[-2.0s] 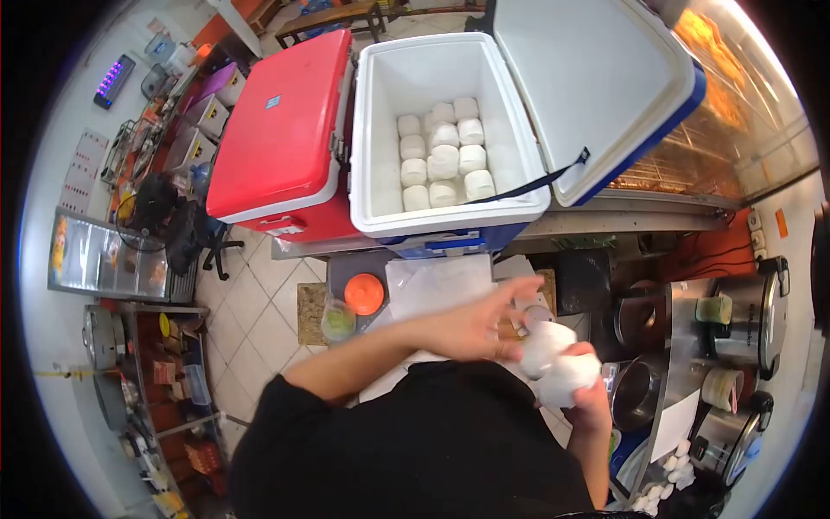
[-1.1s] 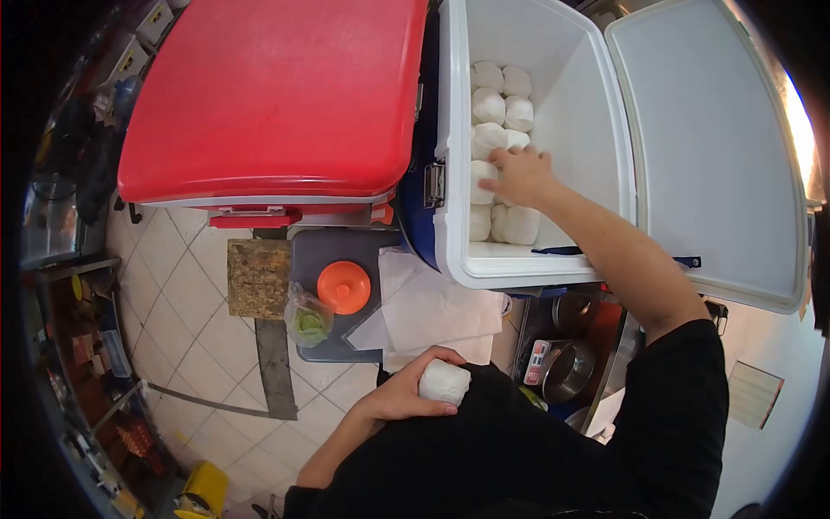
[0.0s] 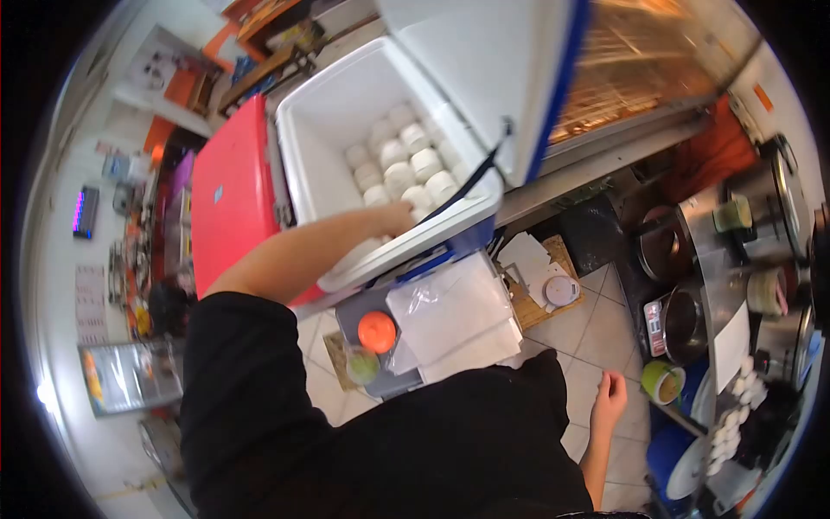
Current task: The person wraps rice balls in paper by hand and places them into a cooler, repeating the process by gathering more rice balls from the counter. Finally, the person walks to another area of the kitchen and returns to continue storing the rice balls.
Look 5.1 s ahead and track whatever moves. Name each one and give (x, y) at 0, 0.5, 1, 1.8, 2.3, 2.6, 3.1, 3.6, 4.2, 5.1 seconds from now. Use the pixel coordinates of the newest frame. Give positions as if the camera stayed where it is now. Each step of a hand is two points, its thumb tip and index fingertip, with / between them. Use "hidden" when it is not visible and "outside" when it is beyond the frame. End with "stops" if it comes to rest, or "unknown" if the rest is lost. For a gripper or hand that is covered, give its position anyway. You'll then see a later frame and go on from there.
paper-wrapped rice ball: hidden hidden hidden hidden hidden hidden (734, 448) (733, 471) (728, 462) (723, 483)
paper-wrapped rice ball: hidden hidden hidden (732, 420) (732, 420) (732, 420) (732, 420) (732, 420) (734, 421) (723, 487)
left hand: (415, 233)/(409, 217) (397, 228)/(395, 223) (690, 341)/(690, 339) (726, 450)/(737, 449) (724, 457)/(733, 454) (725, 457)/(737, 449) (730, 451)/(738, 445) (735, 459)/(742, 446) (733, 428)/(739, 418) (713, 447)/(725, 436)
right hand: (604, 378)/(601, 378) (511, 493)/(507, 494) (603, 461)/(598, 461) (712, 470)/(711, 467) (726, 457)/(727, 452) (726, 460)/(728, 451) (723, 469)/(724, 462) (739, 470)/(735, 463) (731, 465)/(729, 462) (727, 491)/(726, 479)

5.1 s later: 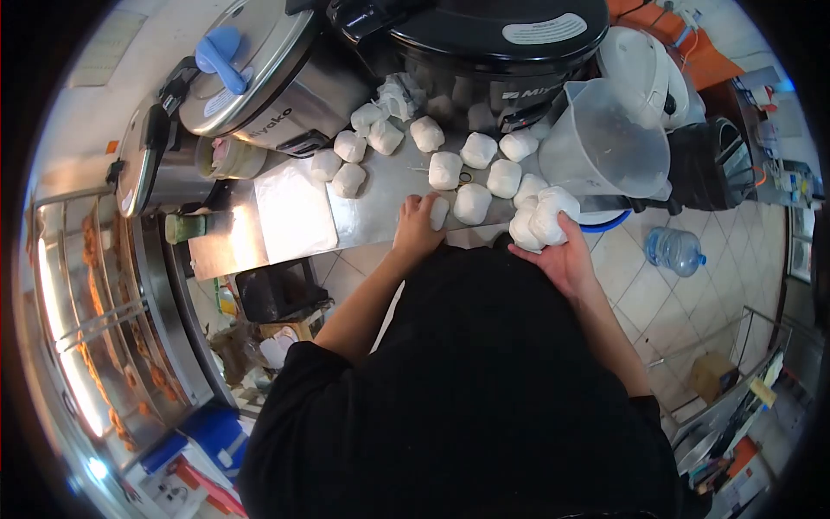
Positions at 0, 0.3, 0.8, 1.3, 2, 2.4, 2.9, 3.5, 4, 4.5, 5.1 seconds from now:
paper-wrapped rice ball: (528, 228) (543, 225) (548, 249) (594, 247) (582, 255) (551, 270) (438, 334) (291, 446) (229, 433) (224, 420) (231, 426)
paper-wrapped rice ball: (555, 214) (563, 217) (573, 233) (620, 241) (610, 245) (578, 257) (452, 314) (280, 433) (219, 421) (216, 412) (224, 420)
paper-wrapped rice ball: (437, 213) (533, 247) (578, 279) (617, 285) (608, 288) (580, 301) (474, 355) (296, 441) (228, 426) (228, 429) (233, 439)
paper-wrapped rice ball: (472, 204) (472, 204) (475, 200) (433, 168) (474, 170) (472, 177) (378, 363) (318, 485) (234, 509) (195, 442) (201, 433)
paper-wrapped rice ball: (445, 170) (445, 170) (445, 170) (450, 170) hidden hidden hidden hidden (227, 504) (196, 446) hidden
left hand: (445, 231)/(435, 197) (527, 265)/(534, 212) (490, 213)/(454, 191) (452, 180)/(420, 167) (470, 190)/(458, 157) (467, 195)/(460, 165) (392, 389)/(359, 352) (321, 499)/(308, 478) (229, 511)/(227, 504) (188, 442)/(195, 441) (200, 431)/(205, 438)
right hand: (564, 213)/(539, 201) (577, 209)/(542, 208) (598, 227)/(554, 227) (645, 240)/(600, 226) (629, 240)/(595, 234) (600, 252)/(563, 247) (460, 314)/(431, 306) (267, 434)/(281, 432) (207, 421)/(225, 424) (202, 413)/(220, 410) (210, 419)/(226, 415)

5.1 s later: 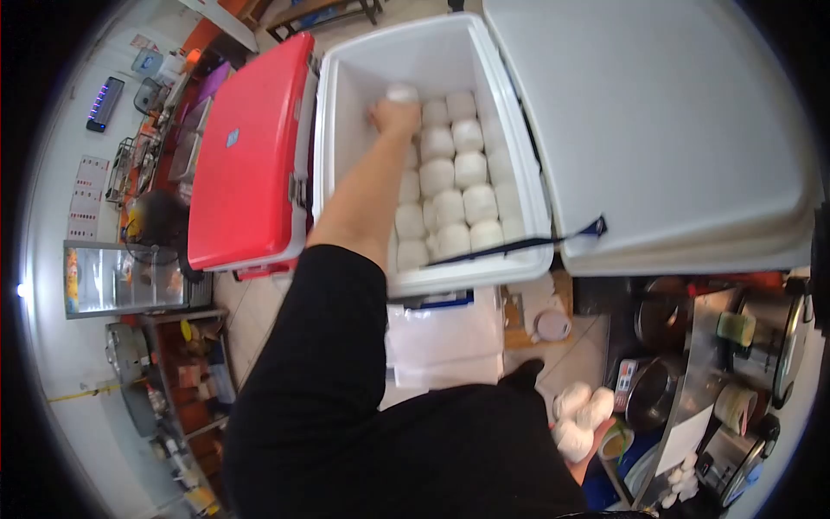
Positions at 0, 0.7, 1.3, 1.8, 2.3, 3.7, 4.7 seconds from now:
paper-wrapped rice ball: (572, 401) (577, 416) (575, 418) (601, 387) (602, 364) hidden hidden
paper-wrapped rice ball: (597, 407) (599, 423) (598, 424) (626, 390) (637, 368) (568, 452) hidden
paper-wrapped rice ball: (571, 439) (572, 451) (572, 452) (600, 423) (592, 440) (535, 441) (377, 381)
paper-wrapped rice ball: (402, 99) (406, 118) (407, 120) (394, 135) (394, 135) (394, 135) hidden
left hand: (417, 107)/(389, 108) (412, 132)/(395, 119) (405, 123)/(404, 104) (514, 307)/(525, 278) (572, 452)/(613, 460) (519, 466)/(534, 403) (375, 397)/(394, 366)
right hand: (624, 415)/(592, 395) (620, 436)/(593, 415) (619, 433)/(595, 411) (645, 401)/(620, 380) (668, 377)/(626, 351) (578, 475)/(564, 424) (385, 221)/(405, 203)

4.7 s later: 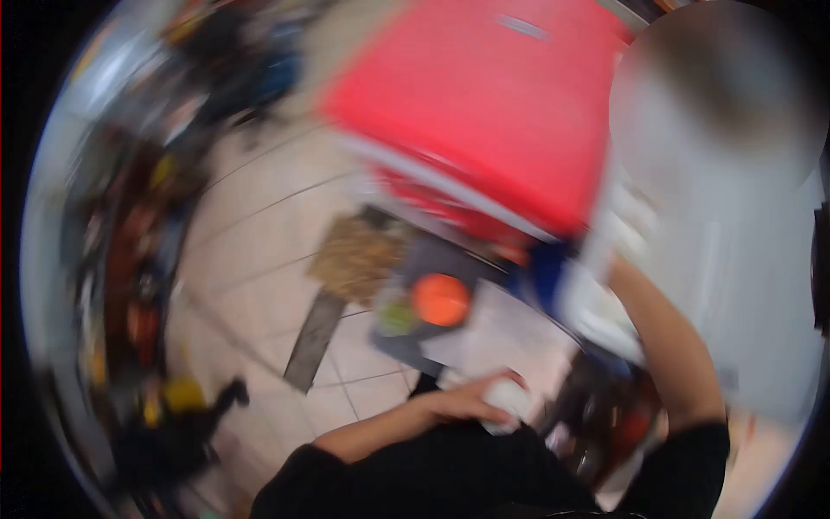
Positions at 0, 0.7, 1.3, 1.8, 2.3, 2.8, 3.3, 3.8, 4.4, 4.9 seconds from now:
paper-wrapped rice ball: (504, 402) (487, 448) (468, 489) hidden hidden hidden hidden hidden hidden hidden

